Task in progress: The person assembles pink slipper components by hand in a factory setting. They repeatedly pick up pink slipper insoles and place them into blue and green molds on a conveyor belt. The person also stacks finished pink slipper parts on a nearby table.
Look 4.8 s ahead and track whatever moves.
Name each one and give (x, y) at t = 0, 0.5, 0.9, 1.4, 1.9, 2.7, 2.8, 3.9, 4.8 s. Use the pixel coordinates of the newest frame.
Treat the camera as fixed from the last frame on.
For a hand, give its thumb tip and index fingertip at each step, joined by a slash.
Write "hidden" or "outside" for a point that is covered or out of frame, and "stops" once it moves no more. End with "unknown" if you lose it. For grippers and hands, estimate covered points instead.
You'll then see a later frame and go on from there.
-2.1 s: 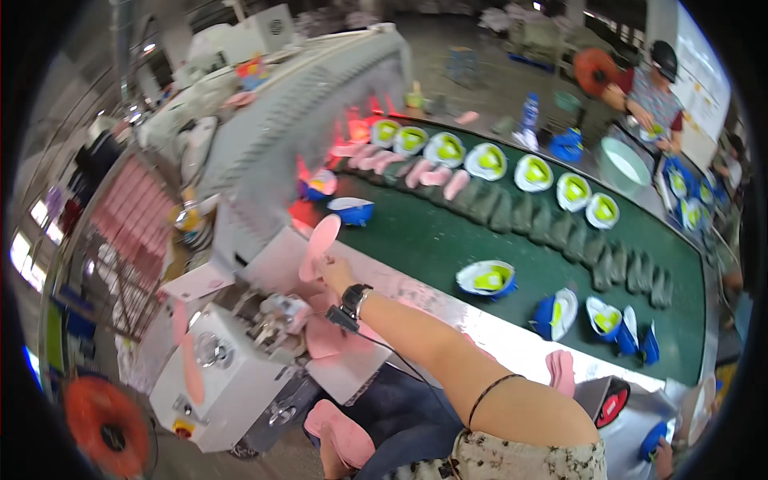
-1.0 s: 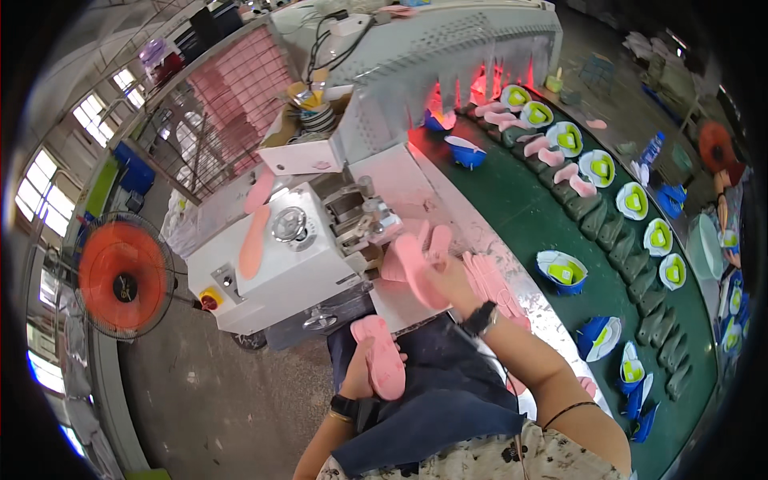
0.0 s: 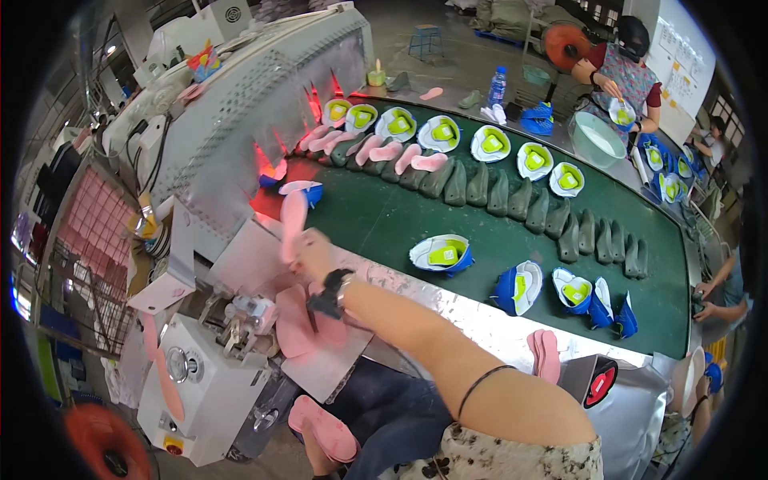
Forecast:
stack of pink insoles: (324, 430) (338, 410) (341, 414) (333, 440) (337, 436) (335, 439) (332, 440) (348, 412) (331, 446)
pink insole: (293, 224) (460, 169) (430, 171) stops
pink insole: hidden hidden (310, 399) (338, 409) (331, 387) (269, 320) (268, 312) (475, 168) (475, 168)
pink insole: hidden hidden hidden hidden hidden hidden hidden (320, 390) (271, 302)
left hand: (303, 423)/(323, 419) (329, 410)/(338, 400) (345, 417)/(344, 408) (327, 430)/(331, 421) (325, 428)/(338, 415) (321, 431)/(335, 427) (319, 432)/(332, 428) (335, 405)/(341, 396) (314, 438)/(329, 428)
right hand: (300, 239)/(298, 243) (426, 193)/(436, 179) (340, 381)/(345, 377) (356, 399)/(344, 381) (352, 368)/(346, 356) (277, 296)/(281, 289) (272, 296)/(276, 292) (355, 388)/(361, 382) (273, 303)/(283, 303)

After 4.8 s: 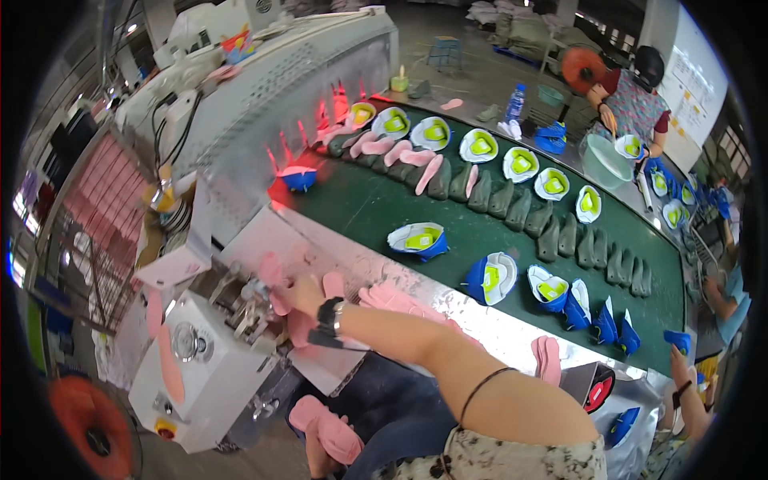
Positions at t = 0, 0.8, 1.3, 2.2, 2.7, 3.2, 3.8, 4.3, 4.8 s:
stack of pink insoles: (326, 430) (335, 405) (336, 396) (357, 393) (334, 405) (350, 401) (344, 433) (328, 338) (347, 398)
pink insole: (276, 286) (421, 170) hidden hidden hidden hidden hidden hidden hidden
pair of blue shoe uppers: hidden hidden (639, 337) (629, 278) (364, 165) (346, 173) stops
pink insole: hidden hidden hidden hidden hidden (325, 379) (286, 280) (293, 238) (490, 173)
left hand: (310, 420)/(325, 411) (324, 393)/(340, 394) (326, 382)/(342, 388) (352, 379)/(362, 374) (333, 399)/(333, 389) (342, 389)/(346, 382) (328, 423)/(345, 411) (354, 369)/(334, 354) (341, 382)/(352, 383)
right hand: (278, 286)/(287, 288) (414, 173)/(416, 162) (645, 305)/(647, 295) (636, 290)/(638, 287) (369, 178)/(370, 171) (360, 372)/(366, 367) (309, 276)/(315, 265) (291, 243)/(296, 246) (480, 187)/(488, 186)

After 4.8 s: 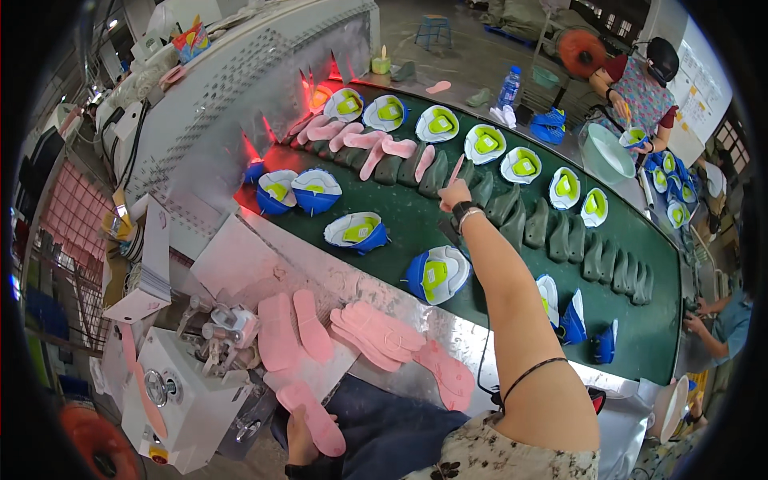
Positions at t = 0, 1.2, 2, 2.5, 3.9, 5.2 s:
stack of pink insoles: (312, 418) (315, 449) (317, 434) (333, 431) (317, 443) (312, 462)
pink insole: (456, 172) (443, 163) stops
pink insole: hidden (247, 305) (461, 194) (465, 175) stops
pink insole: hidden hidden hidden (303, 408) (448, 195) (486, 179)
left hand: (303, 403)/(317, 402) (293, 438)/(317, 430) (303, 420)/(314, 413) (320, 424)/(325, 415) (301, 434)/(313, 427) (289, 453)/(310, 441)
right hand: (446, 188)/(456, 186) (286, 308)/(285, 297) (454, 205)/(463, 197) (334, 409)/(348, 403) (436, 218)/(442, 211) (289, 318)/(288, 299)

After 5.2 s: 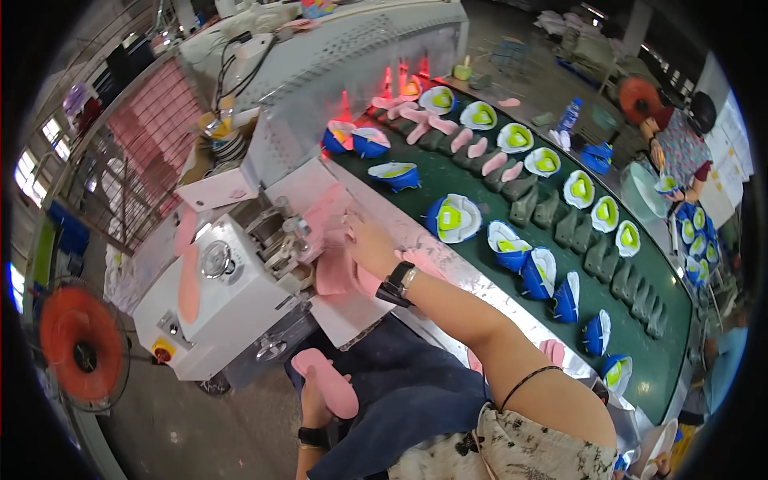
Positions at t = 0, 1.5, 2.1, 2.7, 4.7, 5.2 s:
stack of pink insoles: (326, 383) (352, 365) (336, 387) (331, 377) (330, 384) (343, 376)
pink insole: (324, 216) (528, 175) stops
pink insole: hidden (341, 333) (317, 222) (369, 178) (532, 188) (532, 188)
pink insole: hidden hidden hidden hidden (339, 196) (561, 212)
left hand: (308, 368)/(328, 363) (342, 350)/(351, 348) (318, 370)/(341, 367) (315, 361)/(331, 360) (326, 384)/(322, 368) (331, 361)/(343, 356)
right hand: (345, 237)/(347, 221) (366, 347)/(371, 340) (347, 239)/(352, 227) (369, 197)/(369, 198) (338, 211)/(340, 215) (544, 224)/(549, 221)

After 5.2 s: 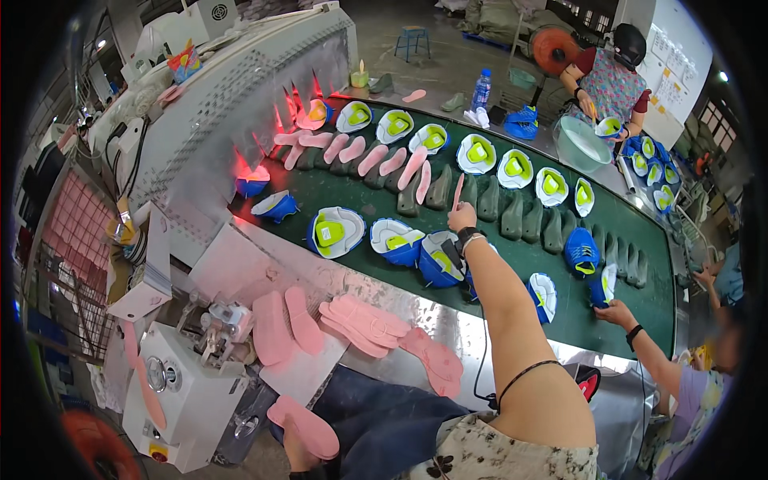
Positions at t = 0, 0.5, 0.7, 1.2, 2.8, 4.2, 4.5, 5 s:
stack of pink insoles: (305, 426) (317, 421) (307, 437) (312, 446) (298, 437) (304, 436) (303, 434) (320, 429)
pink insole: (458, 192) (434, 191) stops
pink insole: hidden (285, 401) (280, 370) (231, 314) (464, 187) stops
pink insole: hidden hidden hidden hidden (292, 369) (482, 211) (482, 195) (481, 200)
left hand: (287, 418)/(298, 408) (304, 410)/(310, 404) (286, 424)/(306, 418) (285, 435)/(308, 425) (273, 425)/(296, 412) (285, 424)/(295, 417) (288, 424)/(298, 418) (307, 424)/(313, 416)
right hand: (448, 208)/(453, 203) (317, 390)/(324, 388) (290, 357)/(296, 353) (262, 303)/(264, 287) (298, 361)/(298, 356) (473, 219)/(479, 211) (480, 213)/(485, 202) (381, 287)/(381, 276)

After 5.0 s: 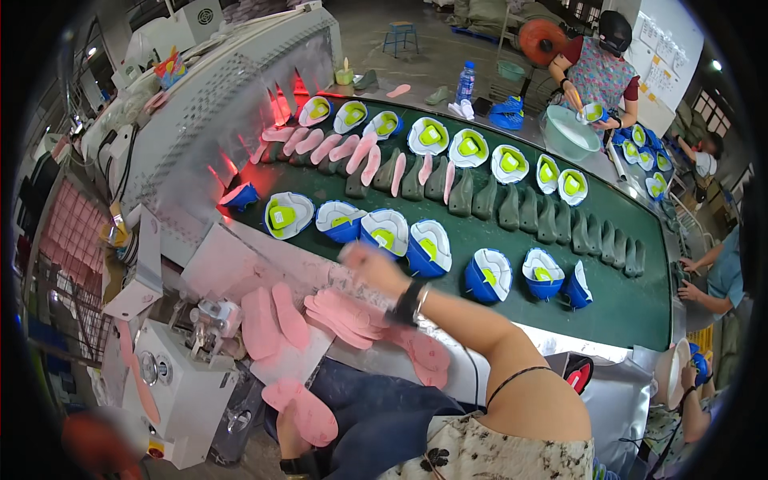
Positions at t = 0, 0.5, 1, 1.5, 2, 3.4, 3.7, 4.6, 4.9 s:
stack of pink insoles: (301, 412) (302, 447) (299, 439) (292, 434) (297, 422) (302, 448) (302, 439) (303, 432) (308, 446)
pink insole: hidden (248, 351) (226, 328) (290, 226) (471, 187) (460, 190) stops
pink insole: hidden hidden hidden hidden hidden (208, 290) (346, 219) (482, 216) (482, 216)
pink insole: hidden hidden hidden hidden hidden hidden hidden (308, 386) (255, 326)
left hand: (288, 407)/(294, 400) (275, 431)/(302, 422) (277, 430)/(295, 419) (277, 426)/(288, 421) (281, 415)/(289, 405) (282, 436)/(299, 424) (282, 429)/(295, 421) (295, 417)/(306, 413) (280, 434)/(308, 425)
right hand: (347, 272)/(347, 263) (259, 328)/(261, 315) (249, 302)/(249, 288) (295, 241)/(298, 239) (450, 200)/(452, 189) (241, 297)/(241, 294) (349, 230)/(343, 232) (308, 379)/(315, 375) (252, 312)/(261, 300)

